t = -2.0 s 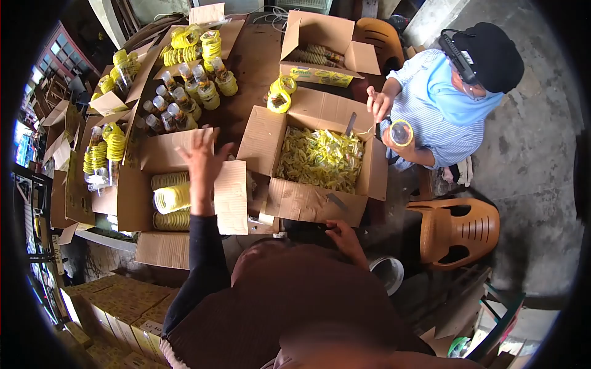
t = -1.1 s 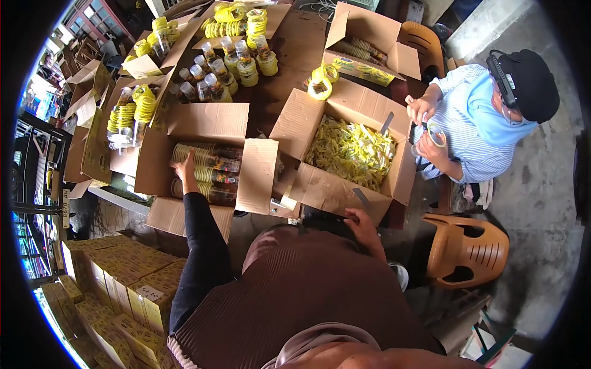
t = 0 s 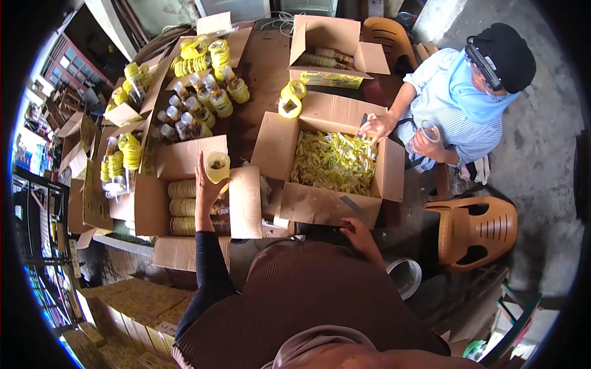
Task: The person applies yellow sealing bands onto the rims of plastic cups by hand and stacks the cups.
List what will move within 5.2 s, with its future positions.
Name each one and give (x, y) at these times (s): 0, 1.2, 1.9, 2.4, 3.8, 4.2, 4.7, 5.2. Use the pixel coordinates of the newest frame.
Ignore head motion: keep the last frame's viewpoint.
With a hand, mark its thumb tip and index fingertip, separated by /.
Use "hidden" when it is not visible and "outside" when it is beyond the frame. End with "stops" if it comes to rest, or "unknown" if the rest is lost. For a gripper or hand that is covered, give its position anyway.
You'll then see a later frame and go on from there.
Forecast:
clear plastic cup with yellow seal: (287, 94) (290, 95) (295, 99) (384, 191) (439, 215) (426, 293) (439, 284) hidden
left hand: (228, 176)/(201, 149) (295, 116)/(292, 93) (302, 109)/(297, 81) (379, 200)/(383, 172) (428, 231)/(439, 200) (421, 228)/(430, 209) (415, 228)/(424, 211) (405, 219)/(405, 202)
right hand: (341, 228)/(342, 217) (358, 244)/(362, 237) (363, 234)/(365, 226) (387, 193)/(393, 184) (435, 223)/(441, 212) (420, 291)/(418, 297) (435, 291)/(433, 296) (423, 302)/(424, 305)

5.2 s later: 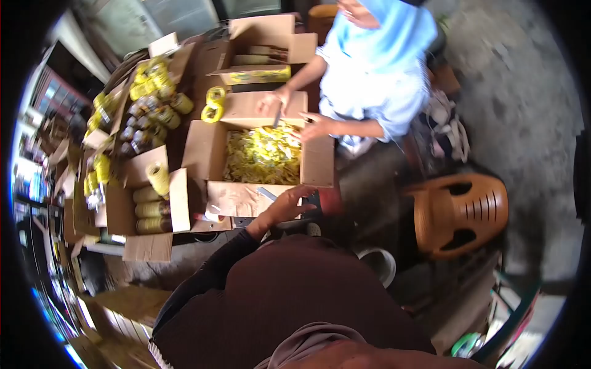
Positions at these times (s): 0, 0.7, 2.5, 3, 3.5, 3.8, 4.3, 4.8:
clear plastic cup with yellow seal: hidden hidden hidden (311, 253) (220, 233) (240, 226) (244, 215) (256, 213)
left hand: (315, 206)/(316, 188) (287, 206)/(278, 190) (230, 259)/(225, 244) (226, 270)/(221, 250) (224, 254)/(222, 227) (243, 236)/(231, 213) (248, 226)/(236, 206) (262, 227)/(256, 207)
right hand: (393, 296)/(395, 299) (398, 235)/(400, 239) (357, 294)/(360, 297) (320, 262)/(332, 259) (248, 245)/(245, 235) (251, 211)/(253, 202) (247, 205)/(246, 198) (253, 207)/(250, 196)

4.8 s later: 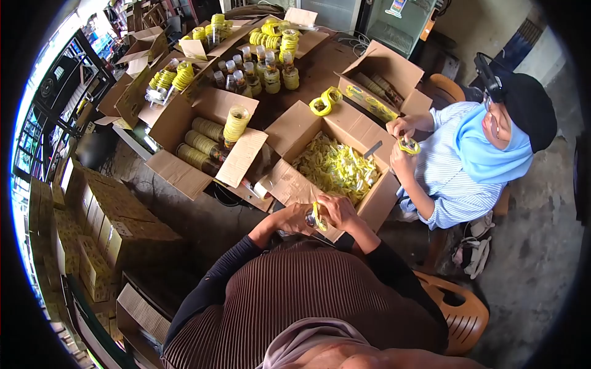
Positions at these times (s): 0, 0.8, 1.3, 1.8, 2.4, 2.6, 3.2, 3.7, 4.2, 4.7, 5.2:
clear plastic cup with yellow seal: (315, 217) (305, 179) (318, 183) (331, 202) (314, 186) (311, 183) (317, 181) (327, 193) (329, 194) (320, 192) (317, 193)
left hand: (312, 231)/(316, 212) (304, 190)/(303, 164) (318, 192)/(323, 169) (329, 215)/(331, 194) (315, 200)/(311, 176) (311, 193)/(309, 168) (316, 199)/(317, 175) (331, 204)/(326, 186) (327, 203)/(327, 188) (322, 206)/(322, 183) (313, 210)/(321, 195)
right hand: (317, 210)/(320, 200) (339, 175)/(341, 163) (332, 174)/(339, 170) (335, 194)/(341, 191) (345, 179)/(347, 169) (342, 175)/(345, 165) (320, 176)/(326, 170) (331, 182)/(333, 184) (338, 179)/(333, 184) (328, 182)/(334, 182) (319, 186)/(324, 184)

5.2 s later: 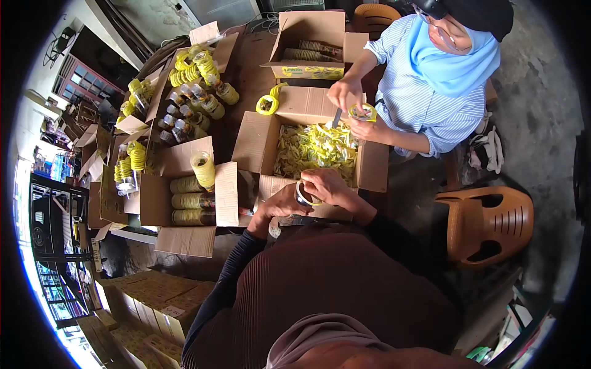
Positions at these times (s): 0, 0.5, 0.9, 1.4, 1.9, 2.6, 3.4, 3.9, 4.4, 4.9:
clear plastic cup with yellow seal: (306, 193) (308, 188) (308, 189) (305, 191) (283, 196) (279, 194) (296, 176) (289, 198) (291, 196) (309, 194)
flat metal knife blade: (328, 197) (328, 197) (328, 197) (328, 197) (328, 197) (326, 195) (323, 193) (326, 182) (318, 177) (321, 188)
left hand: (311, 210)/(311, 191) (313, 201)/(299, 170) (312, 197)/(299, 170) (312, 205)/(307, 187) (292, 207)/(276, 186) (286, 202)/(275, 179) (301, 184)/(286, 161) (295, 205)/(279, 182) (288, 198)/(272, 179) (309, 195)/(298, 178)
right hand: (303, 185)/(308, 180) (329, 156)/(330, 150) (304, 179)/(310, 167) (304, 184)/(308, 178) (321, 152)/(325, 154) (279, 180)/(279, 173) (332, 197)/(335, 183) (330, 187)/(333, 181) (321, 184)/(323, 178) (329, 193)/(327, 187)

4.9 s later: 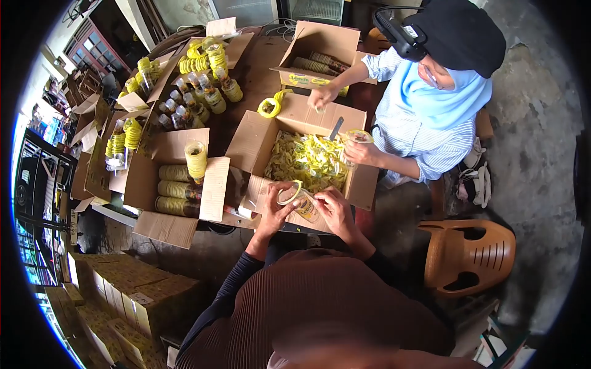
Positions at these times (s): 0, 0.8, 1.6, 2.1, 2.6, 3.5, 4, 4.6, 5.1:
clear plastic cup with yellow seal: (297, 199) (294, 186) (293, 187) (295, 190) (300, 199) (286, 202) stops
left hand: (297, 200)/(290, 182) (302, 196)/(305, 191) (299, 196)/(297, 191) (296, 199)/(296, 193) (292, 200)/(290, 196) (289, 199)/(286, 199) (288, 197)/(287, 197) (291, 200)/(288, 199) (293, 199)/(291, 200)
right hand: (317, 201)/(316, 195) (323, 197)/(323, 191) (318, 195)/(318, 191) (316, 195)/(317, 190) (313, 198)/(311, 190) (302, 202)/(303, 197) (299, 200)/(301, 194) (303, 203)/(304, 196) (313, 196)/(315, 191)

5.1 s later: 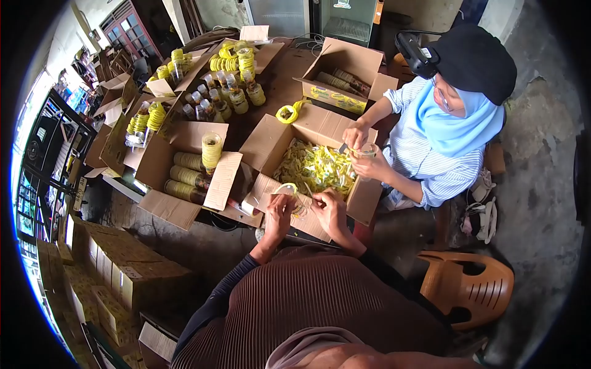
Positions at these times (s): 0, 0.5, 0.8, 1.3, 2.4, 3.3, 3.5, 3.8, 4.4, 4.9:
clear plastic cup with yellow seal: (290, 198) (291, 204) (278, 197) (275, 183) (284, 185) (267, 177) (265, 176) (269, 180) (275, 187) (275, 183)
flat metal knife blade: (309, 192) (309, 198) (300, 202) (296, 193) (296, 193) (290, 190) (294, 188) (273, 167) hidden hidden
left hand: (293, 199)/(291, 199) (289, 204)/(286, 200) (276, 198)/(275, 196) (275, 189)/(275, 183) (284, 182)/(282, 181) (266, 179)/(263, 173) (265, 178)/(262, 175) (271, 179)/(269, 177) (279, 187)/(278, 187) (279, 183)/(278, 180)
right hand: (313, 200)/(315, 195) (315, 200)/(315, 196) (308, 204)/(309, 198) (295, 182)/(294, 179) (328, 178)/(332, 180) (304, 202)/(309, 193) (309, 197)/(312, 192) (297, 185)/(300, 181) (290, 187)/(289, 182) (289, 187)/(290, 183)

